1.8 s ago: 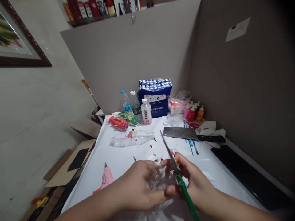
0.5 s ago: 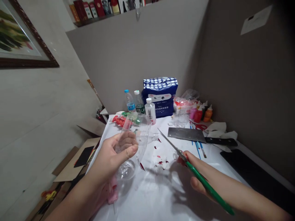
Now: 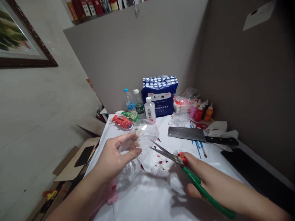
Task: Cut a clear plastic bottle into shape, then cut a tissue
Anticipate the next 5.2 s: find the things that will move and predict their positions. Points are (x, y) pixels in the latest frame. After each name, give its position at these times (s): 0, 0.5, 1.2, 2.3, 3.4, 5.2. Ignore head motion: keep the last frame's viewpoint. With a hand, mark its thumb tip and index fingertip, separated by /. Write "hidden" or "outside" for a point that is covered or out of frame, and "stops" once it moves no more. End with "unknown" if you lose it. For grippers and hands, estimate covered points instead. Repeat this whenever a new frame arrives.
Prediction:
red and green scissors: (185, 168) (186, 169) (179, 175) hidden (177, 180) (181, 176)
clear plastic bottle body: (138, 144) (137, 157) (136, 167) (144, 152) (140, 160) (148, 170)
left hand: (142, 148)/(139, 140) (146, 158)/(140, 154) (143, 168)/(139, 167) (142, 159)/(141, 154) (142, 164)/(141, 164) (153, 154)/(150, 164)
right hand: (190, 188)/(181, 169) (190, 189)/(183, 170) (175, 199)/(177, 175) unknown

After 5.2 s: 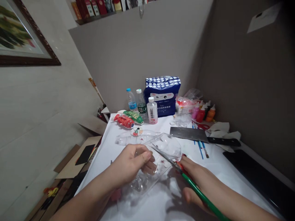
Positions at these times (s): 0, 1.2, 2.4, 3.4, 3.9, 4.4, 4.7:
red and green scissors: (183, 174) (183, 178) (184, 182) (200, 209) (206, 203) (211, 198) (203, 195)
clear plastic bottle body: (152, 167) (151, 175) (154, 177) (158, 200) (160, 206) (149, 184) (153, 177)
left hand: (158, 152)/(154, 162) (159, 156)/(155, 166) (163, 161)/(160, 174) (172, 179)/(167, 191) (173, 184)/(173, 198) (163, 162)/(162, 172) (161, 161)/(162, 164)
right hand: (176, 192)/(179, 175) (177, 197)/(179, 185) (176, 191)/(183, 191) (194, 208)/outside unknown

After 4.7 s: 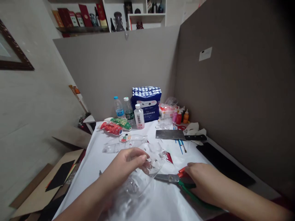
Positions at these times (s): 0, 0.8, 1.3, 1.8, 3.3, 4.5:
red and green scissors: (183, 182) (179, 177) stops
clear plastic bottle body: (143, 171) (135, 159) (136, 165) (132, 160) (136, 156) (141, 159)
clear plastic bottle offcut: (157, 153) (150, 110) (152, 116) (154, 119) stops
white tissue: (194, 130) (194, 130) (194, 130) (194, 130) (195, 120) hidden
left hand: (148, 155)/(149, 159) (143, 156)/(144, 145) (142, 165)/(145, 163) (141, 155)/(142, 152) (144, 165)/(142, 148) (150, 169)/(146, 152)
right hand: (189, 183)/(189, 183) (157, 113)/(156, 115) (150, 116)/(150, 113) (157, 146)/(149, 135) (193, 109)/(195, 107) unknown

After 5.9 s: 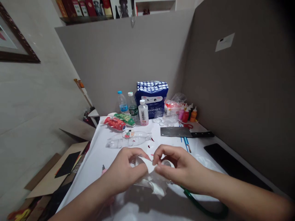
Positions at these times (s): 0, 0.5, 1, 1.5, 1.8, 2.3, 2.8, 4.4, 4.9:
clear plastic bottle body: (141, 167) (139, 159) (138, 161) (135, 162) (134, 157) (134, 165) (137, 170) (146, 167) (147, 167)
white tissue: (153, 175) (156, 167) (157, 170) (156, 169) (155, 163) (143, 161) (151, 152) (159, 152) (160, 153)
left hand: (145, 165)/(151, 163) (142, 153)/(144, 152) (141, 155)/(143, 153) (141, 157)/(142, 150) (143, 151)/(140, 142) (127, 134)/(137, 131) (129, 137)/(136, 133) (149, 147)/(157, 157) (152, 152)/(148, 153)

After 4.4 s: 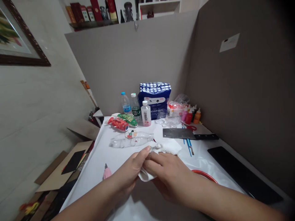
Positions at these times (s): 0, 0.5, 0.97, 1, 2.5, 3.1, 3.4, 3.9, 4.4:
clear plastic bottle body: (147, 166) (147, 166) (147, 165) (147, 165) (144, 161) (145, 169) (149, 169) (143, 166) (145, 166)
white tissue: (160, 152) (160, 153) (147, 170) (147, 170) (156, 169) (150, 157) (154, 172) (162, 146) (152, 168)
left hand: (150, 147)/(158, 157) (152, 152)/(149, 153) (155, 160)/(149, 151) (154, 160)/(149, 151) (150, 160)/(149, 158) (155, 182)/(158, 167) (154, 184)/(154, 167) (153, 188)/(152, 153) (153, 179)/(153, 154)
right hand: (155, 176)/(142, 168) (156, 178)/(137, 166) (151, 181)/(141, 154) (151, 181)/(142, 152) (153, 174)/(141, 159) (159, 185)/(139, 166) (163, 194)/(140, 163) (161, 182)/(142, 179) (156, 182)/(140, 162)

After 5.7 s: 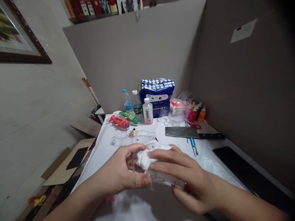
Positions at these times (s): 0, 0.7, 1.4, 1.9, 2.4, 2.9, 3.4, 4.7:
clear plastic bottle body: (147, 166) (146, 157) (136, 146) (138, 154) (150, 168) (147, 170) (147, 159) (151, 162)
white tissue: (152, 160) (158, 155) (169, 157) (166, 166) (178, 162) (172, 163) (208, 115) (207, 127)
left hand: (154, 183)/(153, 155) (157, 166)/(156, 154) (142, 142)/(141, 139) (149, 151)/(142, 141) (157, 177)/(155, 157) (150, 179)/(154, 167) (149, 170)/(149, 154) (159, 159)/(159, 182)
right hand: (179, 186)/(152, 172) (162, 173)/(152, 168) (164, 152)/(160, 148) (156, 165)/(153, 160) (168, 161)/(172, 169) (167, 160)/(163, 161) (209, 107)/(204, 106) (160, 165)/(156, 166)

